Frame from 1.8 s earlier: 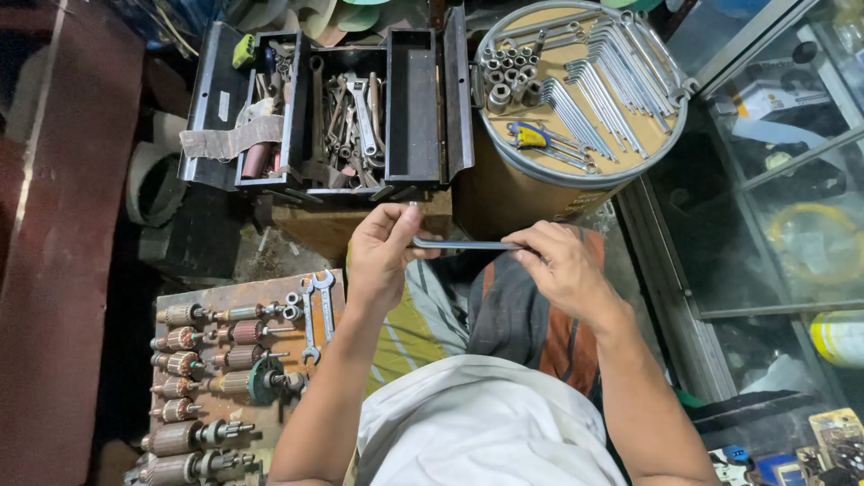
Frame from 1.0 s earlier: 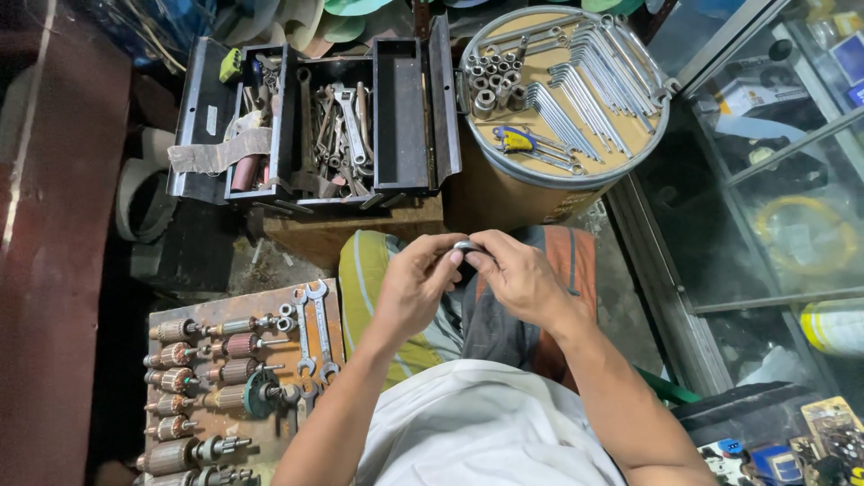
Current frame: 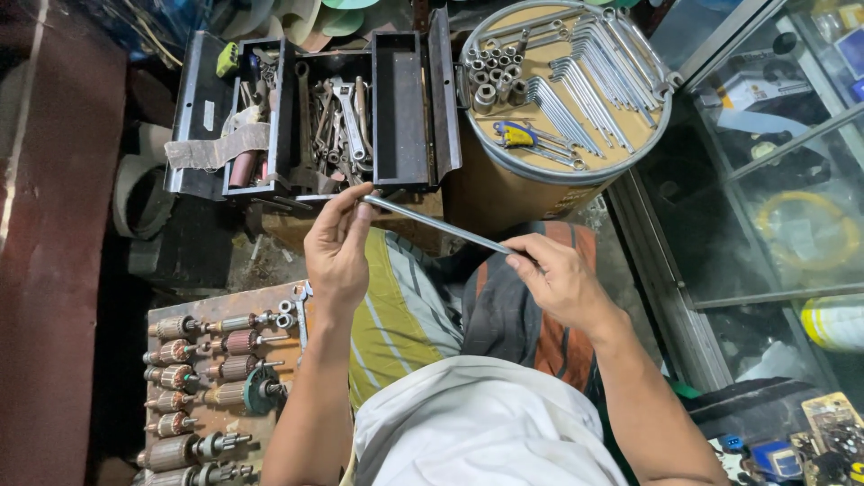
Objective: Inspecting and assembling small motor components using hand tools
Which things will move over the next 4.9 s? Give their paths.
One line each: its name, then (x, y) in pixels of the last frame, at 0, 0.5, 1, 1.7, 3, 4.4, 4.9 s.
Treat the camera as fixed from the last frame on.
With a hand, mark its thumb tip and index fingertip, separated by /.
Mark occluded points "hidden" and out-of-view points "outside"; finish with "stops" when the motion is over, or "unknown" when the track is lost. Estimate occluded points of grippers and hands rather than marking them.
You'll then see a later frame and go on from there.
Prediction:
long silver hex key: (439, 224) (534, 232) (543, 181) (576, 156) (482, 211) (479, 232) (469, 231)
blue and yellow hex key holder: (514, 134) (514, 134) (514, 134) (533, 134) (397, 183) (432, 241) (444, 231)
left hand: (366, 207)/(368, 187) (507, 316)/(525, 305) (500, 268)/(501, 261) (515, 157)/(520, 126) (428, 192)/(397, 170) (449, 259)/(441, 229) (469, 258)/(457, 229)
right hand: (513, 254)/(502, 250) (538, 211)/(554, 177) (522, 224)/(499, 235) (579, 202)/(570, 188) (514, 244)/(500, 223) (495, 246)/(489, 230) (476, 230)/(460, 222)

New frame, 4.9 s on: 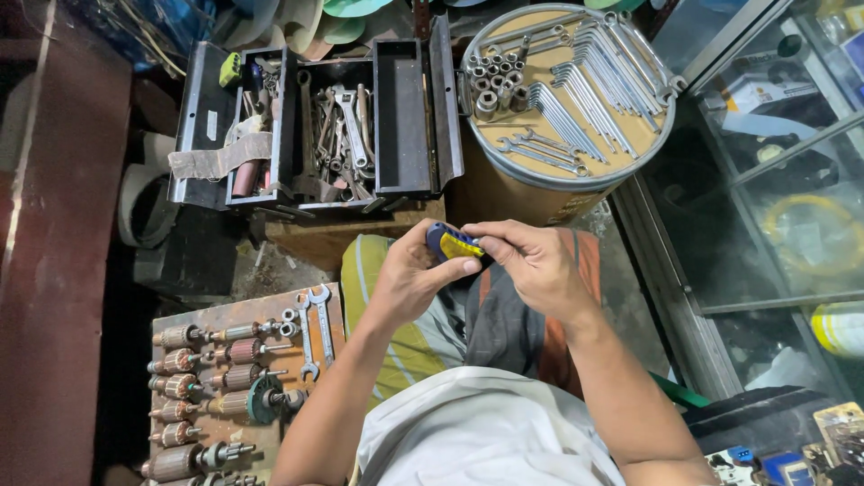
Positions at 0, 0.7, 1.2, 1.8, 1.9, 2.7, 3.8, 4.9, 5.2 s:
long silver hex key: (478, 243) (496, 239) (530, 195) (488, 162) (486, 162) (490, 139) stops
blue and yellow hex key holder: (454, 243) (464, 230) (511, 180) (533, 141) (530, 141) (534, 126) (530, 136) stops
long silver hex key: (571, 120) (571, 120) (571, 120) (571, 120) (571, 120) (571, 120) (571, 120) (587, 126) (530, 192)
left hand: (477, 266)/(465, 238) (485, 250)/(473, 235) (515, 185)/(496, 198) (429, 173)/(429, 167) (426, 172)/(426, 167) (431, 135)/(431, 138) (498, 157)/(495, 147) (526, 171)/(524, 170) (472, 162)/(475, 166)
right hand: (484, 239)/(468, 231) (488, 256)/(479, 225) (513, 200)/(512, 189) (542, 155)/(541, 157) (539, 154)/(539, 156) (540, 133)/(546, 135) (589, 148)/(586, 142) (614, 171)/(617, 164) (575, 236)/(573, 225)

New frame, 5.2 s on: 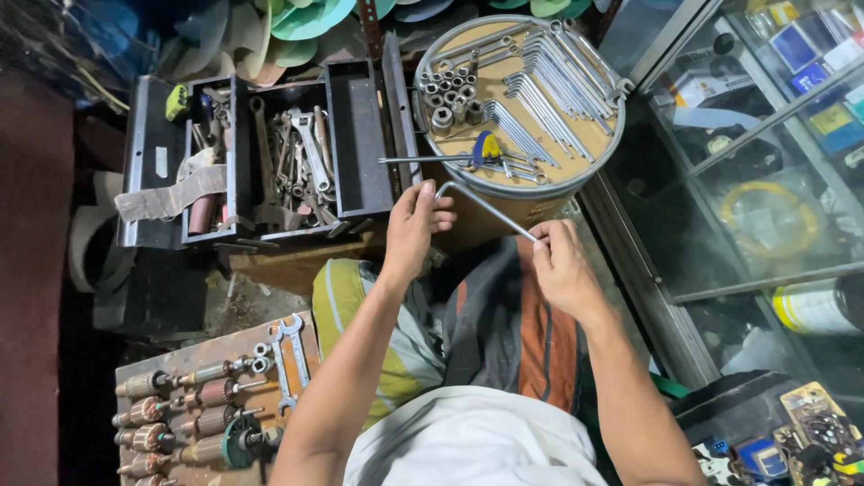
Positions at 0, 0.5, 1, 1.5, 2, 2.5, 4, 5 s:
long silver hex key: (489, 209) (443, 274) (404, 267) (451, 262) (444, 296) (439, 289) (450, 280) (453, 263)
left hand: (428, 184)/(433, 186) (432, 281)/(433, 262) (331, 257)/(335, 242) (381, 275)/(374, 254) (429, 268)/(438, 270) (412, 265)/(422, 269) (389, 264)/(399, 267) (399, 280)/(395, 259)
right hand: (538, 248)/(535, 238) (455, 285)/(452, 288) (474, 290)/(470, 302) (538, 262)/(528, 251) (440, 322)/(438, 304) (469, 302)/(445, 304) (496, 276)/(484, 263) (524, 254)/(516, 247)

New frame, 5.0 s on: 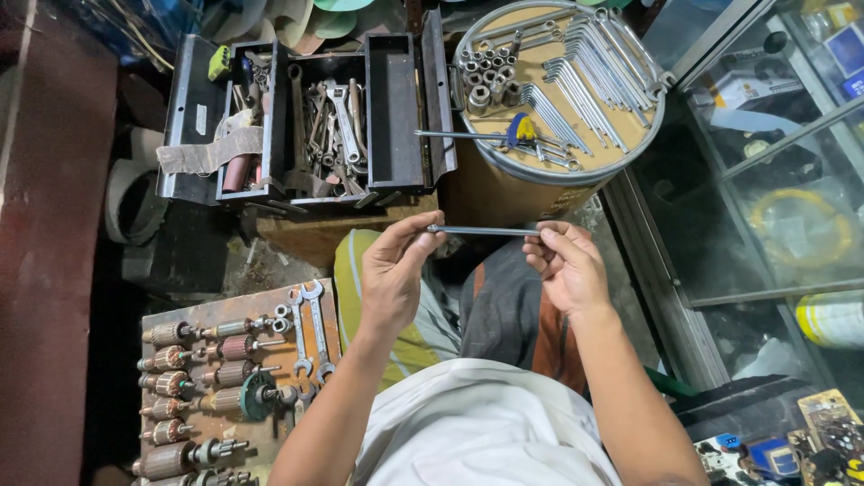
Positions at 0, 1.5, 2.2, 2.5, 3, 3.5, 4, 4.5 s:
blue and yellow hex key holder: (520, 130) (520, 130) (520, 130) (520, 130) (520, 130) (520, 130) (519, 143) (530, 115)
long silver hex key: (483, 231) (473, 262) (503, 229) (531, 226) (557, 192) (549, 155) (564, 161) (587, 169)
left hand: (433, 236)/(432, 216) (455, 236)/(471, 235) (431, 241)/(436, 238) (460, 249)/(461, 250) (488, 228)/(497, 234) (521, 157)/(516, 125) (509, 162)/(507, 133) (522, 145)/(521, 86)
right hand: (551, 232)/(544, 225) (469, 278)/(474, 263) (564, 182)/(569, 199) (495, 238)/(491, 243) (514, 223)/(507, 216) (568, 193)/(552, 188) (580, 195)/(565, 189) (603, 200)/(591, 191)

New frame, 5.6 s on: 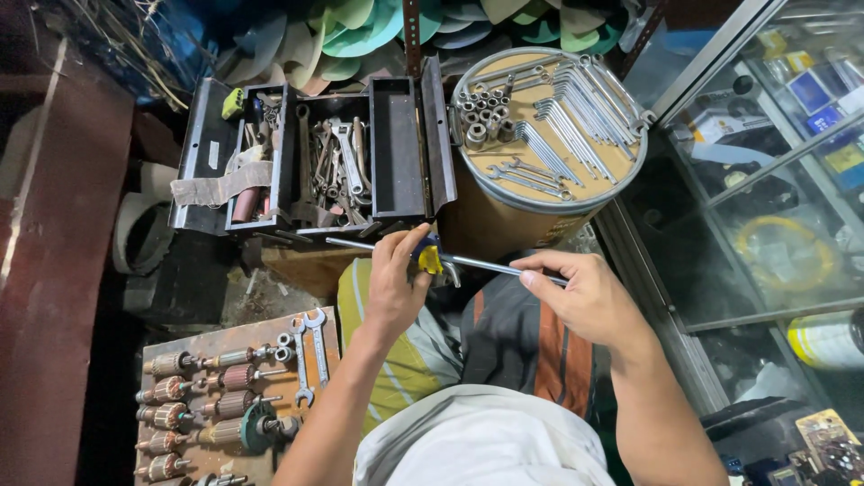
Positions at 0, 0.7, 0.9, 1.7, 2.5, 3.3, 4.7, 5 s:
long silver hex key: (370, 247) (377, 257) (383, 260) (408, 283) (441, 198) (463, 168) (478, 167) (478, 167)
blue and yellow hex key holder: (428, 255) (436, 265) (449, 268) (487, 292) (515, 184) (523, 155) stops
long silver hex key: (497, 267) (497, 274) (492, 275) (416, 276) (450, 187) (470, 156) (485, 161) (485, 161)
left hand: (423, 269)/(425, 224) (429, 277)/(431, 231) (442, 279)/(446, 236) (475, 293)/(489, 257) (493, 215)/(509, 164) (513, 187)/(513, 152) (556, 194)/(554, 171) (557, 186)/(553, 166)
right hand: (529, 279)/(514, 273) (516, 283)/(499, 277) (506, 285)/(491, 281) (492, 236)/(454, 237) (510, 201)/(519, 188) (518, 170)/(526, 167) (584, 181)/(587, 179) (583, 170)/(587, 169)

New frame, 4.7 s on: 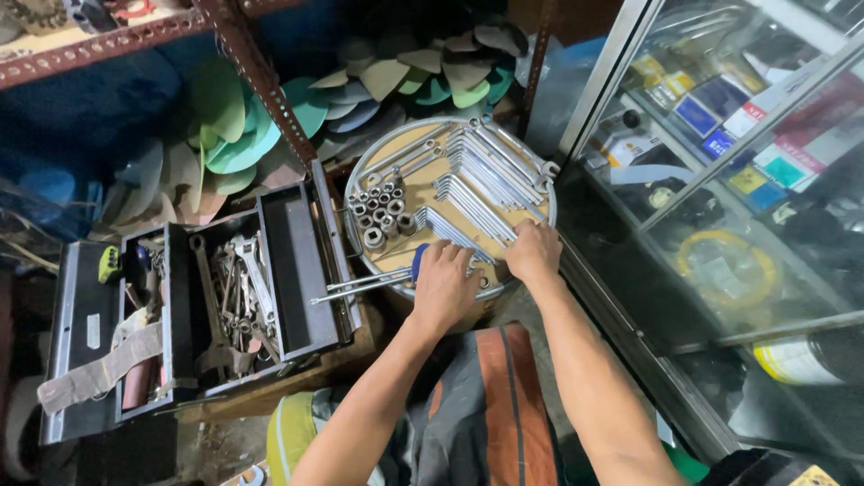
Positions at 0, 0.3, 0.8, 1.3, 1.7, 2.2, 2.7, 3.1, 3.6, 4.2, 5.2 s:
long silver hex key: (486, 209) (486, 209) (483, 204) (492, 273) (455, 371) outside outside (339, 473) (409, 468) (442, 455) outside
left hand: (482, 275)/(473, 252) (481, 268)/(471, 247) (478, 265)/(468, 245) (440, 261)/(414, 236) (407, 365)/(399, 334) (396, 448)/(416, 435) (301, 441)/(314, 421) (368, 445)/(379, 415) (426, 474)/(428, 456) (357, 451)/(357, 425) outside/(420, 469)
right hand: (513, 241)/(517, 234) (508, 232)/(514, 227) (511, 231)/(514, 232) (538, 303)/(532, 306) (535, 359)/(527, 361) (489, 462)/(490, 448) (455, 461)/(481, 471) (427, 470)/outside (399, 477)/(401, 437) (494, 387)/(495, 356) (466, 388)/(454, 388)

